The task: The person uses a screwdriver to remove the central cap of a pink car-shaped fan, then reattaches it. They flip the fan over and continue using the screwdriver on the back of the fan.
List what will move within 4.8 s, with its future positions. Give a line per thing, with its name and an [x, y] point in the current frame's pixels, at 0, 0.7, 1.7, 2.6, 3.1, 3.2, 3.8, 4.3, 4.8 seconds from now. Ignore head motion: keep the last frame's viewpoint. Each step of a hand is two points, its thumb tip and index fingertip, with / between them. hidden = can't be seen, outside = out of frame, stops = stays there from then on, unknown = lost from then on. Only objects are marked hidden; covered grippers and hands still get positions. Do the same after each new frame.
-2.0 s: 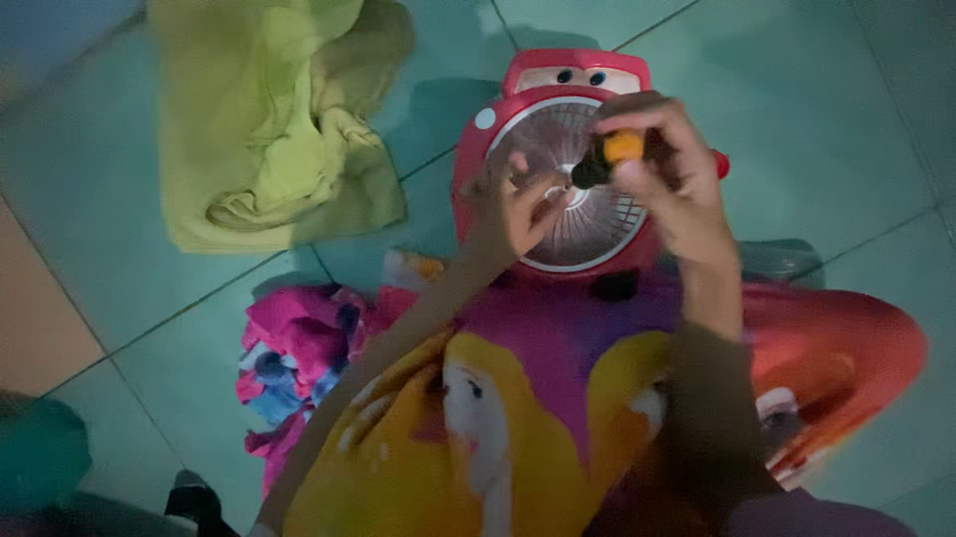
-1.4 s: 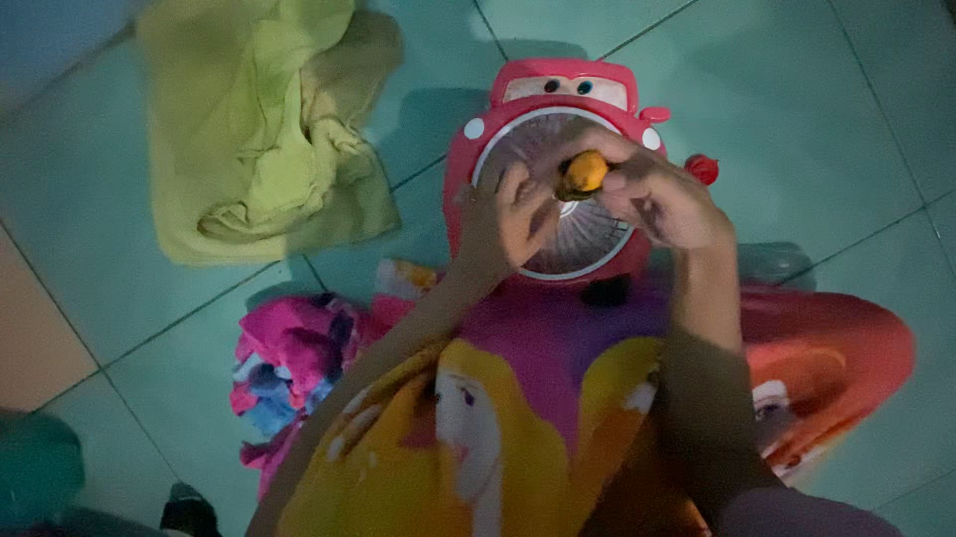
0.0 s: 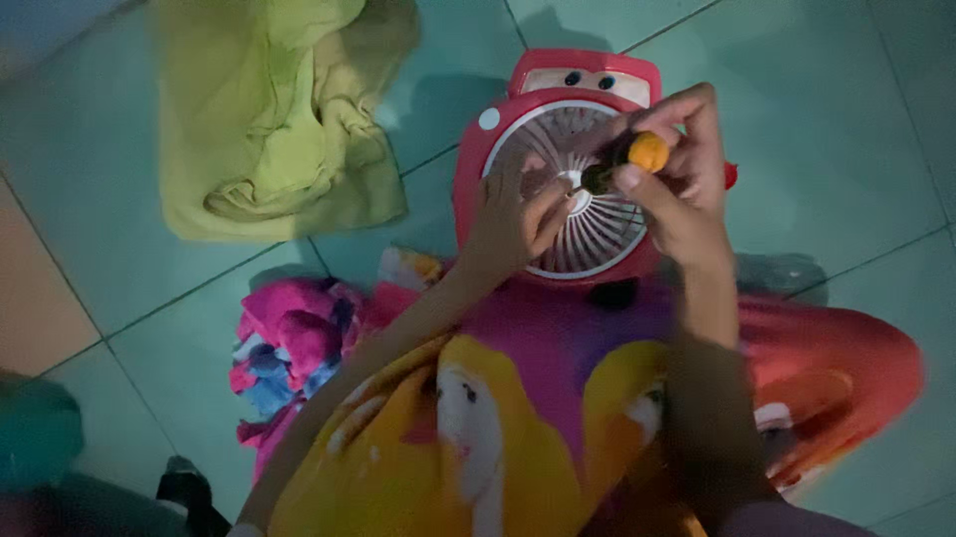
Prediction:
black and orange screwdriver: [621, 164] [621, 156] [593, 148] [635, 170] [631, 173] [631, 171] [610, 152] [597, 166] [604, 179]
right hand: [617, 166]/[650, 127] [632, 160]/[647, 126] [573, 152]/[624, 119] [667, 168]/[654, 139] [656, 182]/[653, 143] [656, 182]/[642, 149] [627, 166]/[633, 118] [615, 162]/[602, 141] [580, 193]/[646, 164]

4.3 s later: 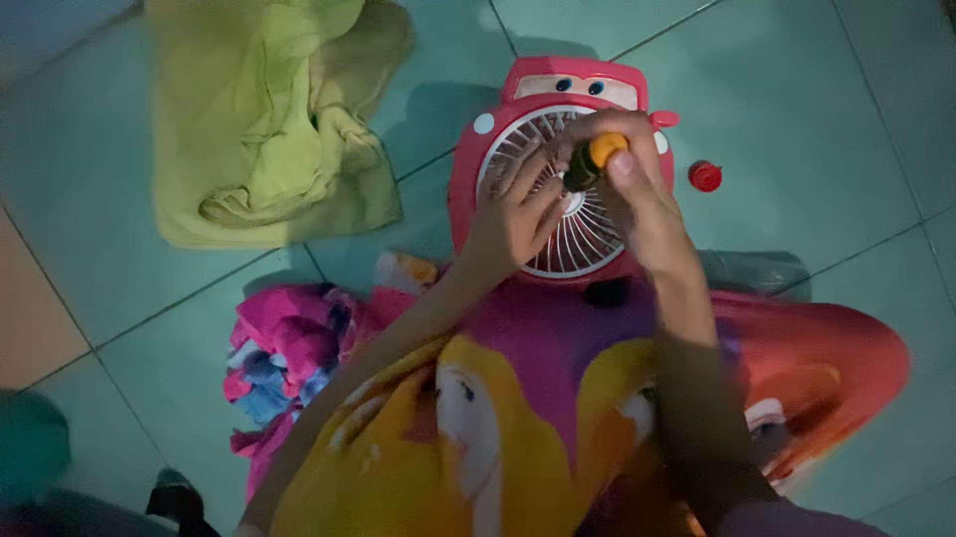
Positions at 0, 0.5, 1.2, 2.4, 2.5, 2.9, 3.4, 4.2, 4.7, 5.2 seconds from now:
black and orange screwdriver: [590, 163] [597, 175] [580, 195] [593, 173] [588, 169] [600, 175] [603, 185] [633, 176] [596, 195] [597, 177]
left hand: [564, 204]/[561, 173] [558, 206]/[551, 183] [559, 209]/[557, 186] [562, 214]/[560, 191] [562, 213]/[560, 186] [561, 211]/[558, 184] [564, 212]/[557, 178] [560, 206]/[553, 185] [562, 210]/[555, 183] [560, 208]/[541, 156]
right hand: [608, 158]/[595, 138] [574, 189]/[637, 160] [569, 215]/[587, 167] [589, 181]/[598, 141] [585, 181]/[586, 135] [576, 174]/[628, 137] [576, 193]/[625, 155] [595, 146]/[648, 133] [566, 202]/[616, 168] [599, 189]/[614, 143]

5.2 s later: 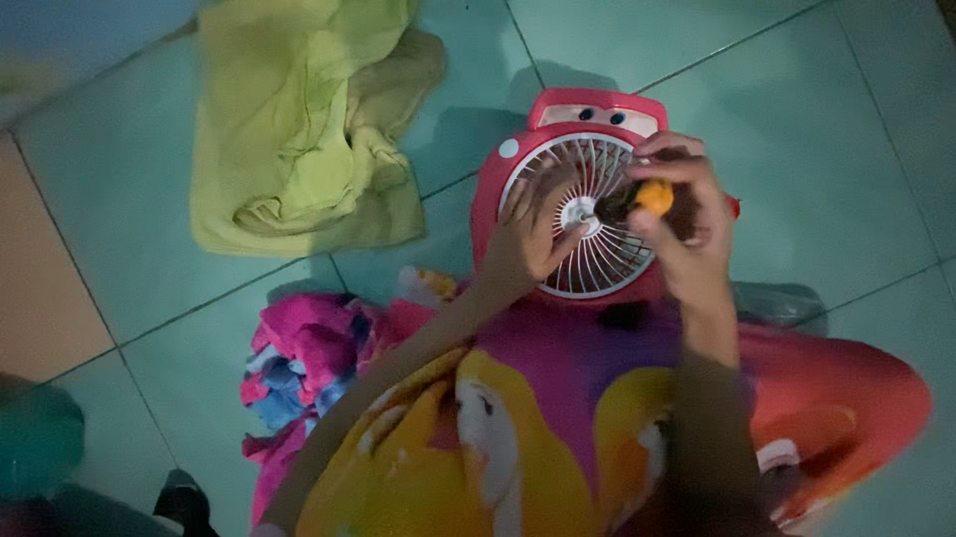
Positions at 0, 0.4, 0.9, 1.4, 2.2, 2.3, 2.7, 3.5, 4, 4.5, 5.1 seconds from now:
left hand: [585, 230]/[570, 181] [583, 230]/[584, 197] [587, 229]/[583, 200] [583, 232]/[588, 204] [579, 231]/[571, 178] [581, 231]/[581, 190] [581, 232]/[572, 182] [576, 235]/[576, 197] [577, 235]/[567, 180] [583, 246]/[581, 193] [579, 245]/[589, 201]
right hand: [631, 212]/[646, 171] [659, 205]/[654, 168] [636, 194]/[673, 166] [646, 199]/[686, 168] [642, 202]/[661, 174] [655, 202]/[652, 168] [611, 217]/[658, 183] [625, 215]/[664, 183] [612, 231]/[644, 196] [635, 211]/[640, 169] [670, 207]/[653, 172]

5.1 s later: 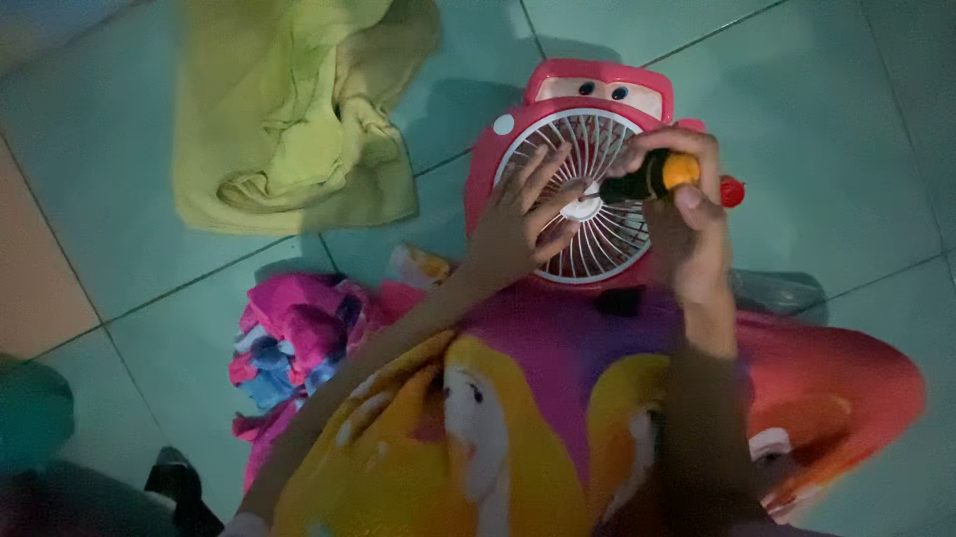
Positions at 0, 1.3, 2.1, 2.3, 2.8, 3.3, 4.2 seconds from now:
black and orange screwdriver: [644, 180] [640, 186] [624, 200] [631, 190] [636, 192] [623, 192] [633, 207]
right hand: [673, 190]/[656, 150] [645, 189]/[675, 151] [623, 189]/[663, 163] [665, 217]/[670, 169] [621, 193]/[685, 166] [620, 204]/[623, 164] [659, 224]/[658, 175]

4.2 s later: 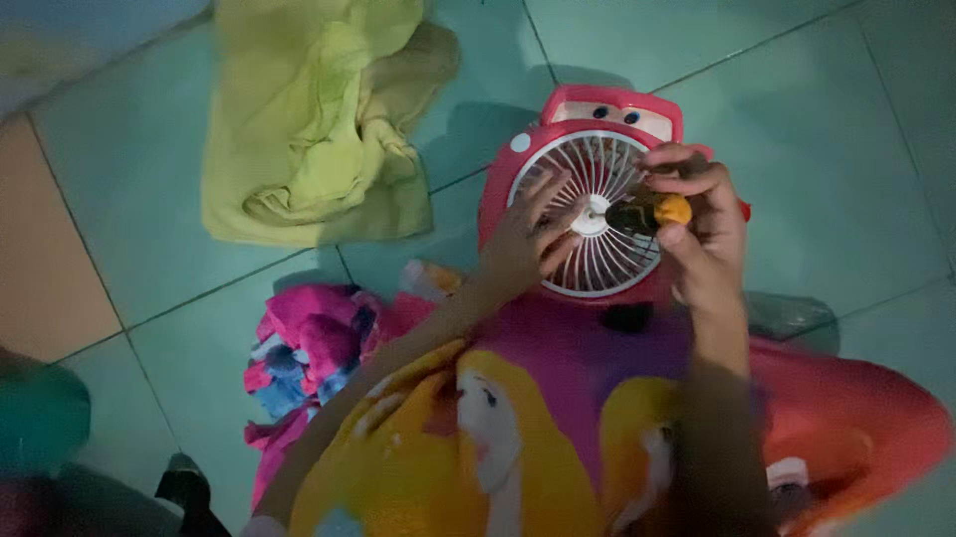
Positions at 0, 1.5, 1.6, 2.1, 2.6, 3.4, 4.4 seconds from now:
black and orange screwdriver: [644, 215] [629, 187] [632, 186] [645, 212] [671, 200] [657, 182] [843, 217]
left hand: [581, 238]/[588, 198] [586, 237]/[586, 186] [587, 239]/[586, 186] [579, 251]/[586, 198] [577, 255]/[583, 202] [564, 244]/[592, 199] [563, 246]/[585, 201]
right hand: [669, 230]/[668, 186] [689, 203]/[672, 160] [671, 197]/[663, 163] [696, 219]/[684, 164] [639, 191]/[700, 171] [623, 208]/[633, 150] [811, 199]/[816, 214]

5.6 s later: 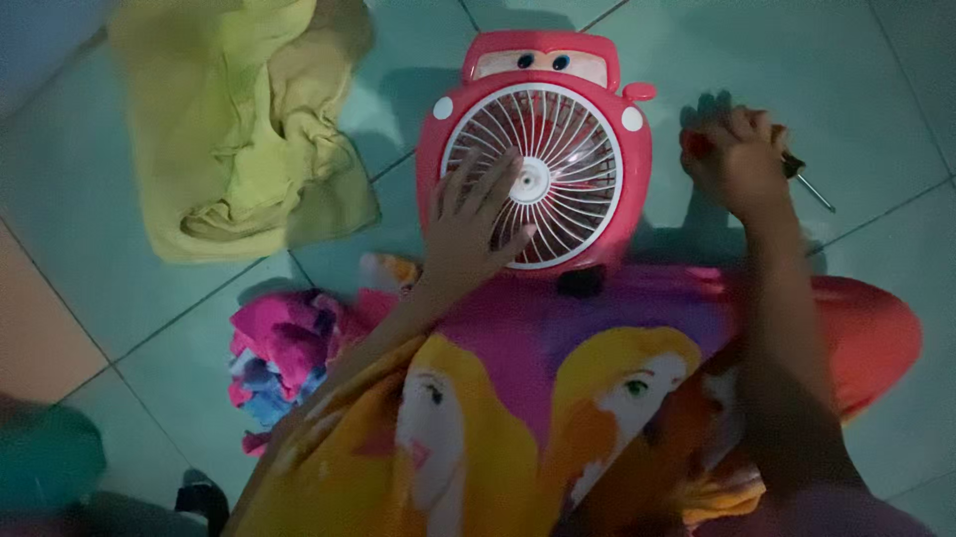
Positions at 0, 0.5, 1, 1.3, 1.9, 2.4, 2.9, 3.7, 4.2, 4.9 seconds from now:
small round red fan cap: [695, 145] [611, 167] [506, 157] [503, 166] [497, 171] [490, 170] [487, 170] [488, 176] [495, 171] [508, 174]
left hand: [530, 226]/[512, 162] [468, 175]/[460, 188] [527, 174]/[507, 139] [534, 153]/[487, 91] [532, 165]/[445, 88] [530, 167]/[465, 114] [516, 154]/[453, 104] [535, 177]/[446, 97] [533, 168]/[450, 101] [542, 166]/[428, 95]
right hand: [686, 162]/[696, 127] [602, 184]/[633, 139] [534, 180]/[552, 147] [529, 189]/[543, 154] [515, 206]/[558, 144] [560, 196]/[589, 165] [579, 181]/[596, 160] [536, 212]/[558, 157] [534, 199]/[527, 144] [521, 199]/[542, 147]

